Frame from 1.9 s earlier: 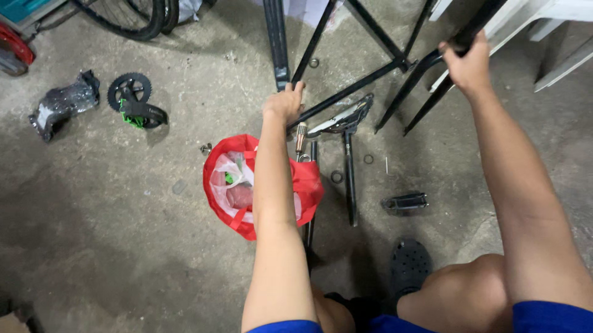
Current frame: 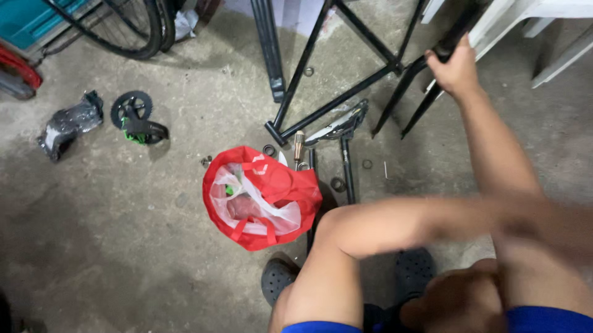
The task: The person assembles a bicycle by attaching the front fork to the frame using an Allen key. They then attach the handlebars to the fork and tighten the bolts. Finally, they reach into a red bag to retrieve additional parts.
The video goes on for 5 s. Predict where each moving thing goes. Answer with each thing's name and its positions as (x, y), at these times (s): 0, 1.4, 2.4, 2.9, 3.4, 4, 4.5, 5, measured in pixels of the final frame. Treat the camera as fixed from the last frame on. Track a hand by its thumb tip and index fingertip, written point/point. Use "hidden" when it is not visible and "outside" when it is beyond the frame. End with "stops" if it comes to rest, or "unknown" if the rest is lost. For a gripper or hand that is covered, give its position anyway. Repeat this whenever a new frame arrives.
black bicycle fork: (422, 65) (419, 69) (416, 63) (440, 55) (450, 64) (429, 71) (429, 71) (421, 70)
left hand: outside (413, 89)/(402, 68) (400, 126)/(393, 130) (339, 94)/(351, 110) (286, 85)/(300, 86) (297, 71)/(310, 74) (296, 70)/(315, 75) (296, 68)/(307, 73)
right hand: (430, 54)/(449, 32) (425, 39)/(446, 45) (432, 44)/(435, 49) (507, 14)/(505, 21) (528, 16)/(508, 32) (490, 52)/(475, 52) (487, 57)/(479, 51) (469, 50)/(462, 57)

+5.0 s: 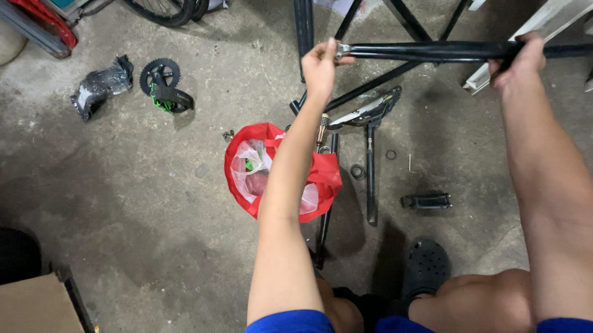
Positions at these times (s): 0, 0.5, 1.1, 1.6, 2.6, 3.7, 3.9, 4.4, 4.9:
black bicycle fork: (468, 52) (448, 42) (451, 45) (454, 46) (447, 45) (456, 28) (452, 24) (453, 25) (462, 41)
left hand: (331, 39)/(341, 46) (297, 45)/(310, 53) (308, 51)/(315, 59) (316, 51)/(321, 57) (310, 55)/(317, 62) (307, 54)/(312, 61) (301, 55)/(306, 60) (299, 57)/(305, 63) (303, 56)/(311, 57)
right hand: (526, 34)/(516, 42) (506, 30)/(505, 40) (507, 32)/(508, 42) (517, 32)/(514, 41) (509, 34)/(507, 43) (551, 14)/(527, 30) (544, 7)/(526, 27) (532, 7)/(531, 24) (523, 9)/(527, 21)

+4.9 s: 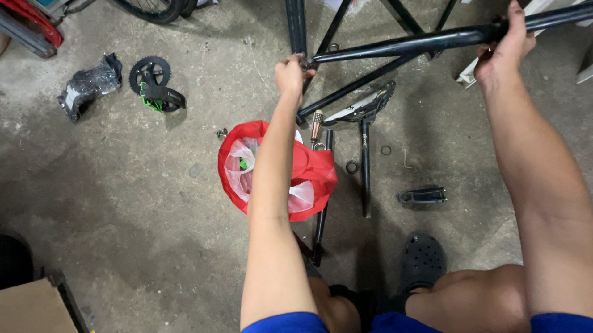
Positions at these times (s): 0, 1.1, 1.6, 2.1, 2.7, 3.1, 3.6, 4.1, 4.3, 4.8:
black bicycle fork: (454, 38) (454, 42) (455, 40) (454, 43) (447, 22) (451, 24) (447, 26) stops
left hand: (296, 55)/(304, 55) (297, 53)/(306, 59) (301, 55)/(306, 61) (301, 54)/(308, 57) (293, 47)/(295, 47) (321, 58)/(303, 51) (370, 93)/(361, 85) (368, 80)/(354, 96) (371, 92)/(360, 98) (373, 92)/(345, 99)
right hand: (515, 5)/(519, 17) (504, 20)/(516, 26) (508, 19)/(521, 21) (518, 22)/(518, 26) (505, 12)/(503, 22) (513, 11)/(534, 23) (513, 11)/(535, 24) (507, 16)/(513, 26) (507, 12)/(508, 27) (507, 13)/(507, 24)

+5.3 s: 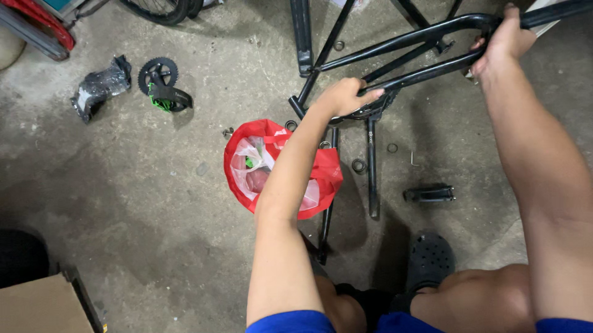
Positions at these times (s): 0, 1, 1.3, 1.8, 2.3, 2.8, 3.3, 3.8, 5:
black bicycle fork: (449, 26) (439, 30) (430, 37) (442, 20) (445, 19) (462, 24) (462, 41) (460, 38) (429, 46)
left hand: (381, 95)/(364, 92) (396, 73)/(367, 88) (387, 62)/(361, 82) (390, 44)/(388, 82) (390, 46)/(392, 40) (339, 48)/(348, 52) (356, 58)/(368, 71) (388, 68)/(400, 84) (421, 108)/(411, 109)
right hand: (511, 6)/(508, 19) (490, 1)/(484, 24) outside/(471, 21) (423, 51)/(429, 28) (464, 9)/(470, 13) (478, 2)/(484, 17) (492, 1)/(484, 18) (504, 7)/(471, 28) (429, 35)/(417, 47)

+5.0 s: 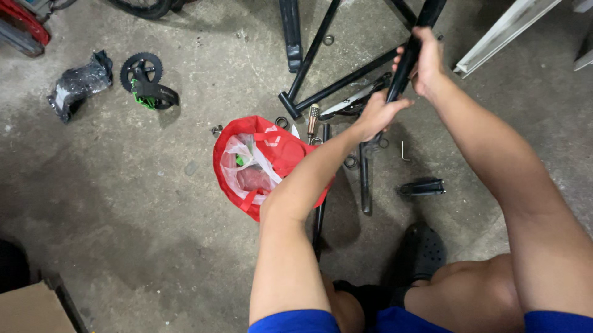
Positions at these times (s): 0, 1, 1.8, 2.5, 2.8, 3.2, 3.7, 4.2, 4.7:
black bicycle fork: (417, 39) (463, 62) (434, 74) (440, 67) (433, 84) (433, 95) stops
left hand: (411, 102)/(401, 103) (309, 87)/(310, 79) (311, 135)/(311, 119) (309, 126)/(308, 120) (311, 126)/(312, 121) (312, 127)/(313, 119) (313, 127)/(314, 123) (315, 128)/(316, 124) (327, 134)/(327, 131)
right hand: (417, 28)/(405, 40) (452, 61)/(462, 73) (433, 86)/(449, 79) (453, 65)/(473, 65) (450, 77)/(466, 89) (447, 90)/(462, 97) (441, 101)/(456, 96) (432, 109)/(448, 101) (455, 118)/(456, 92)

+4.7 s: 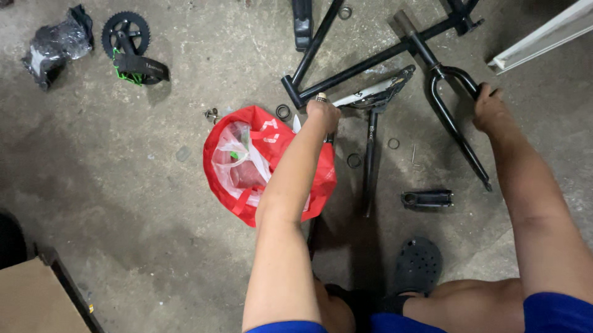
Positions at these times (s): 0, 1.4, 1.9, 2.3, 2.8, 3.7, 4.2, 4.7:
black bicycle fork: (456, 94) (441, 98) stops
bicycle saddle with seatpost: (373, 111) (361, 112) (367, 110) (366, 107) (393, 51) (373, 86) (341, 84) (348, 74)
left hand: (331, 124)/(332, 119) (310, 121)/(311, 114) (303, 124)/(302, 117) (270, 132)/(268, 123) (266, 126)/(267, 120) (280, 120)/(278, 115) (324, 107)/(303, 69) (323, 78)/(317, 65)
right hand: (478, 115)/(485, 85) (361, 140)/(364, 134) (365, 133)/(367, 131) (365, 126)/(371, 132) (390, 82)/(396, 83) (386, 108)/(395, 107) (351, 107)/(362, 106) (366, 103)/(375, 102)

